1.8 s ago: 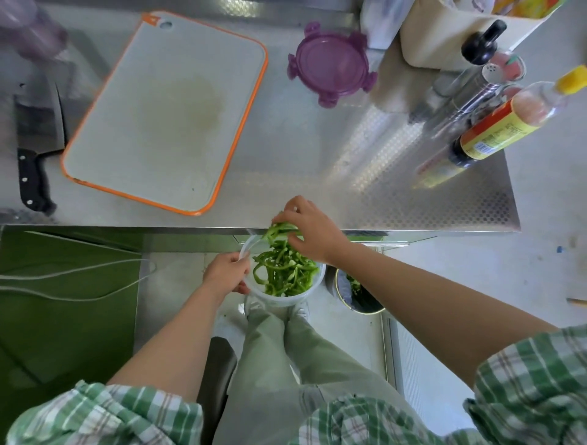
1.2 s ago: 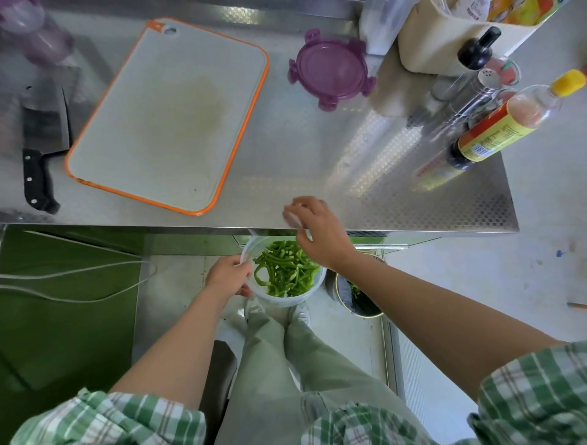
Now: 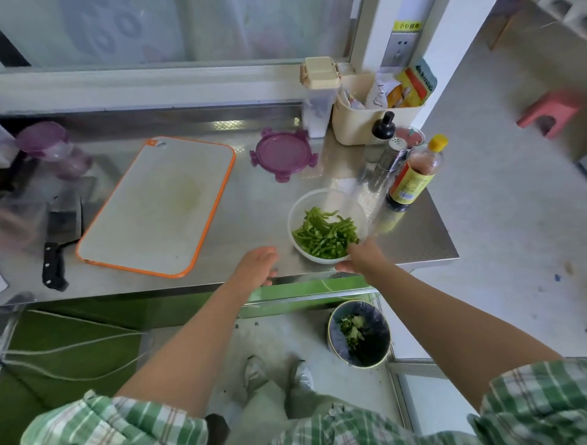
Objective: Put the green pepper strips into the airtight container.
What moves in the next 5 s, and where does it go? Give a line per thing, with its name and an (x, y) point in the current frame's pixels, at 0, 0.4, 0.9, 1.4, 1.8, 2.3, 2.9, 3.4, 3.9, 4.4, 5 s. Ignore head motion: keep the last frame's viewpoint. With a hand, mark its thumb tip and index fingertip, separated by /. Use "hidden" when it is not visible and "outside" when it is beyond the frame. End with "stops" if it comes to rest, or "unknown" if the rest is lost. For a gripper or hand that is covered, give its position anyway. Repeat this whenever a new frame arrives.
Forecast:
clear round plastic container: (327, 227) (290, 225) (274, 238) stops
purple clip-on lid: (283, 153) (283, 153) (283, 153) (283, 153) (279, 162) (256, 141) (266, 157) (274, 229) stops
green pepper strips: (326, 234) (288, 231) (273, 237) stops
left hand: (273, 255)/(278, 249) (259, 239)/(263, 241) (219, 195)/(221, 200) (218, 206)/(209, 208) (217, 206)/(210, 209) (217, 202)/(217, 211) (234, 168)/(240, 173) (245, 213)/(236, 214) (249, 219)/(231, 219) (297, 243)/(260, 197) (289, 250)/(269, 197)
right hand: (346, 250)/(352, 246) (305, 250)/(306, 258) (276, 184)/(279, 185) (265, 185)/(277, 186) (255, 186)/(268, 195) (260, 150)/(260, 148) (296, 131)/(298, 117) (296, 212)/(306, 221) (297, 220)/(306, 228) (297, 219)/(322, 222) (295, 230)/(314, 242)

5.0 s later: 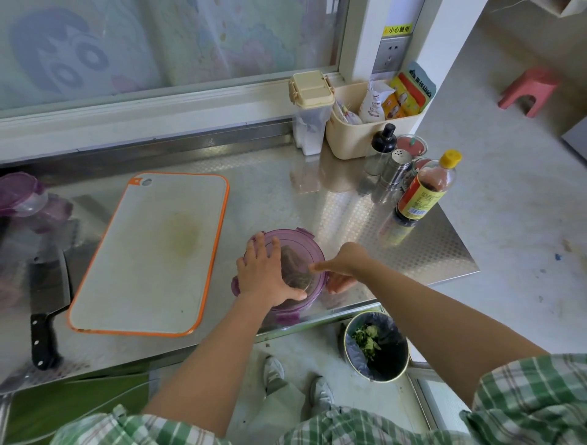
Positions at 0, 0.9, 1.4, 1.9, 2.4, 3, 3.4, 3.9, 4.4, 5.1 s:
clear round plastic container: (284, 281) (290, 276) (287, 273) (282, 274) (272, 274) (274, 274) (280, 277) (278, 278) (365, 232) (369, 226)
purple clip-on lid: (284, 271) (290, 267) (286, 265) (282, 266) (271, 265) (274, 267) (279, 270) (277, 272) (368, 223) (371, 220)
green pepper strips: (293, 272) (296, 270) (294, 266) (291, 268) (287, 270) (280, 265) (285, 269) (282, 271) (363, 229) (367, 225)
left hand: (305, 292)/(276, 234) (294, 286)/(283, 227) (302, 287)/(282, 238) (289, 297)/(284, 242) (296, 279)/(289, 252) (292, 287)/(256, 238) (292, 287)/(265, 239) (289, 289)/(252, 236) (322, 281)/(315, 257) (203, 316)/(190, 290)
right hand: (309, 268)/(330, 276) (307, 252)/(327, 262) (301, 248)/(315, 240) (306, 246)/(320, 262) (308, 235)/(319, 244) (296, 243)/(306, 255) (292, 239)/(306, 227) (285, 248)/(299, 243) (376, 246)/(373, 255) (231, 285)/(227, 275)

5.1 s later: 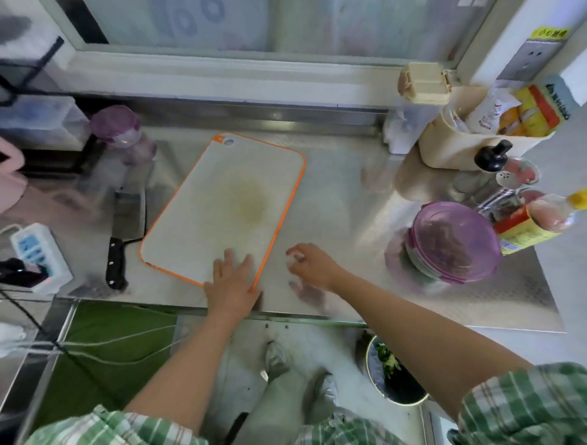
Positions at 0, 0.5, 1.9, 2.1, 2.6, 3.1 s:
white cutting board with orange rim: (227, 210) (221, 207) (262, 220) (291, 225) (305, 242) (308, 258)
left hand: (257, 286)/(249, 257) (253, 288)/(250, 274) (262, 301)/(272, 264) (261, 294)/(276, 266) (252, 297)/(267, 266) (252, 332)/(260, 297)
right hand: (292, 265)/(287, 254) (278, 251)/(279, 252) (312, 265)/(316, 258) (328, 294)/(325, 275) (302, 294)/(305, 284) (306, 310)/(308, 303)

